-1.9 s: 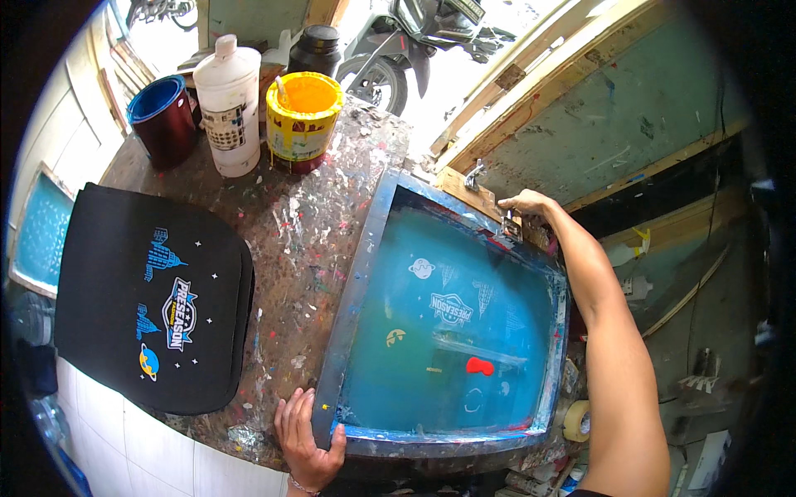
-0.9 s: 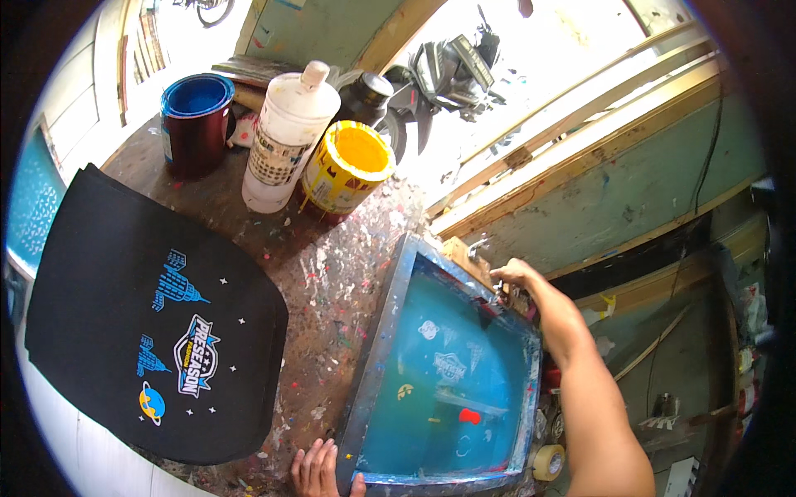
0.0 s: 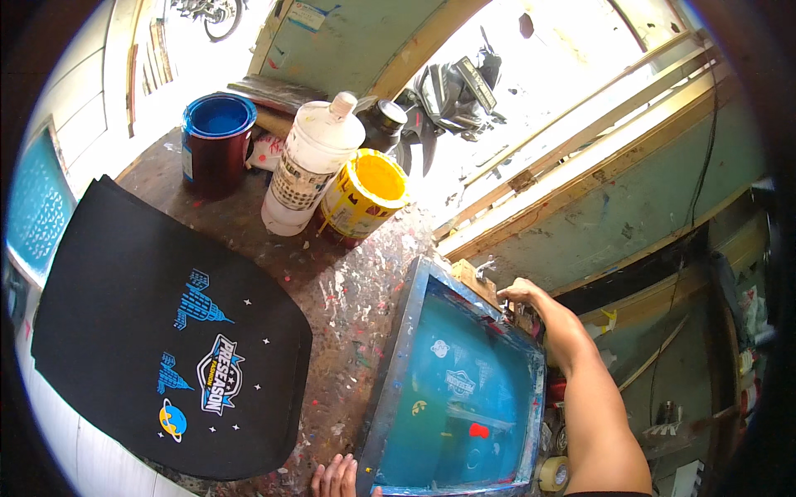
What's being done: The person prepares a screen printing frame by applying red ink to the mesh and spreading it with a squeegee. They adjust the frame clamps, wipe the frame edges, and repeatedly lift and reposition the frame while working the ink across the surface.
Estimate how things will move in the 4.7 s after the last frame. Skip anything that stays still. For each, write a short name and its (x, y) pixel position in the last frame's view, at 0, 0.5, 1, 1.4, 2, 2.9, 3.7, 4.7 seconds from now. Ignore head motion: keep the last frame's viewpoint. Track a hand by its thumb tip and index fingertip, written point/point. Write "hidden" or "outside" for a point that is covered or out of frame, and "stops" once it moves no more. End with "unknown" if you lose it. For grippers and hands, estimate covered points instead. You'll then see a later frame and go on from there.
blue mesh screen printing frame: (460, 388) (460, 388) (469, 406) (486, 413) (487, 414) (471, 409) (482, 413) (468, 409)
wooden squeegee: hidden hidden (538, 433) (538, 433) (538, 433) (533, 431) (587, 447) (504, 421)
left hand: (378, 492)/(355, 461) (372, 489)/(350, 459) outside/(389, 476) outside/(388, 482) outside/(389, 481) outside/(385, 479) outside/(426, 485) outside/(409, 480)
right hand: (497, 296)/(511, 299) (495, 296)/(502, 293) (563, 352)/(557, 369) (546, 483)/(538, 493) (551, 479)/(540, 490) (521, 443)/(537, 426) (580, 457)/(582, 450) (508, 421)/(510, 411)

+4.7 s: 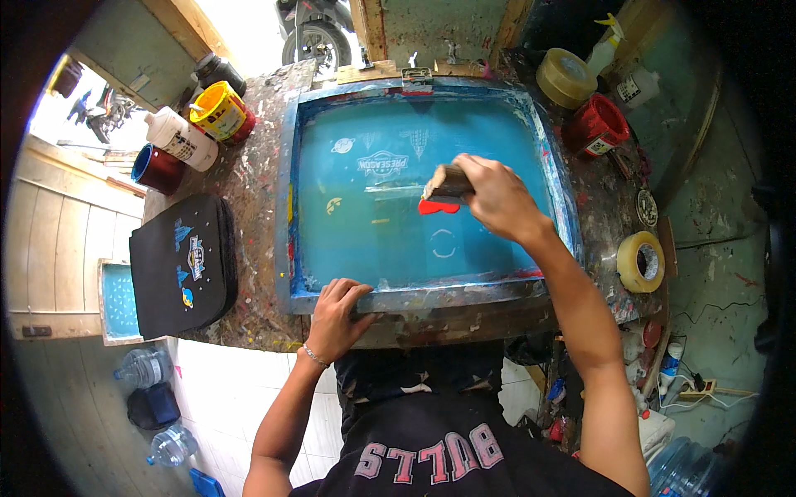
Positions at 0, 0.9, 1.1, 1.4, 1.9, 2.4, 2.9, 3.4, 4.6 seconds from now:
blue mesh screen printing frame: (423, 190) (417, 193) (418, 193) (417, 193) (420, 190) (424, 198) (425, 186) (430, 177) (586, 127)
wooden squeegee: (450, 185) (441, 175) (443, 169) (474, 153) (493, 100) (488, 144) (480, 225) (474, 220) (408, 25)
left hand: (371, 316)/(369, 289) (373, 314)/(369, 288) (374, 314)/(369, 288) (371, 312)/(361, 283) (361, 292)/(346, 255) (375, 308)/(364, 281) (365, 301)/(352, 269) (357, 287)/(338, 243) (410, 192)/outside
right hand: (471, 185)/(462, 171) (462, 177)/(452, 165) (465, 177)/(455, 158) (493, 166)/(486, 131) (522, 119)/(522, 74) (502, 158)/(494, 115) (501, 230)/(496, 204) (493, 234)/(489, 190) (395, 129)/(452, 76)

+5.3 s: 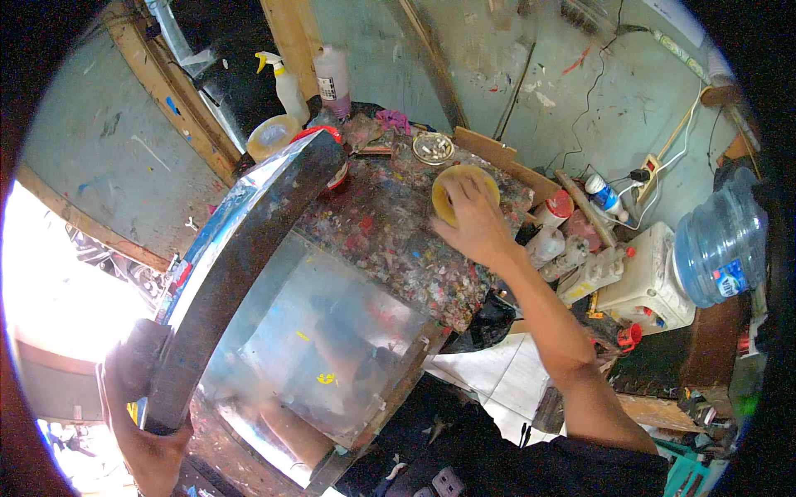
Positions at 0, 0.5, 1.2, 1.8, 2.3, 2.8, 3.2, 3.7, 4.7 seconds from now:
blue mesh screen printing frame: (230, 255) (222, 259) (223, 259) (223, 264) (225, 284) (204, 305) (205, 303) (224, 276) (224, 246)
wooden squeegee: (137, 358) (133, 351) (134, 350) (135, 348) (148, 349) (145, 342) (145, 342) (145, 348) (125, 352)
roll of yellowish packing tape: (465, 195) (477, 185) (484, 164) stops
left hand: (170, 426)/(110, 341) (165, 413)/(106, 334) (164, 412)/(100, 334) (171, 410)/(102, 330) (185, 407)/(120, 328) (182, 408)/(120, 322) (183, 409)/(120, 326) (182, 411)/(117, 336) (168, 418)/(91, 336)
right hand: (437, 217)/(443, 183) (490, 217)/(489, 194) (485, 194)/(490, 168) (467, 233)/(465, 215) (475, 223)/(476, 215) (472, 219)/(474, 220) (471, 218)/(475, 219) (466, 225)/(467, 214) (393, 183)/(395, 176)

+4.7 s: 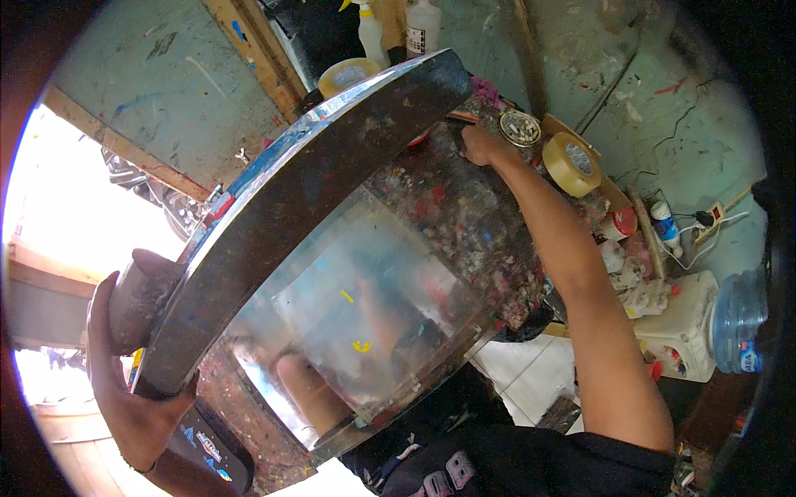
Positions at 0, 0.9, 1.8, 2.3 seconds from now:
blue mesh screen printing frame: (286, 186) (269, 232) (238, 305) (227, 286)
wooden squeegee: (143, 298) (160, 292) (186, 300) (205, 309)
left hand: (184, 377)/(103, 278) (202, 372)/(123, 276) (213, 369)/(151, 288) (229, 388)/(170, 300)
right hand: (469, 154)/(472, 147) (461, 171)/(475, 154) (446, 274)/(437, 224) (471, 165)/(473, 149)

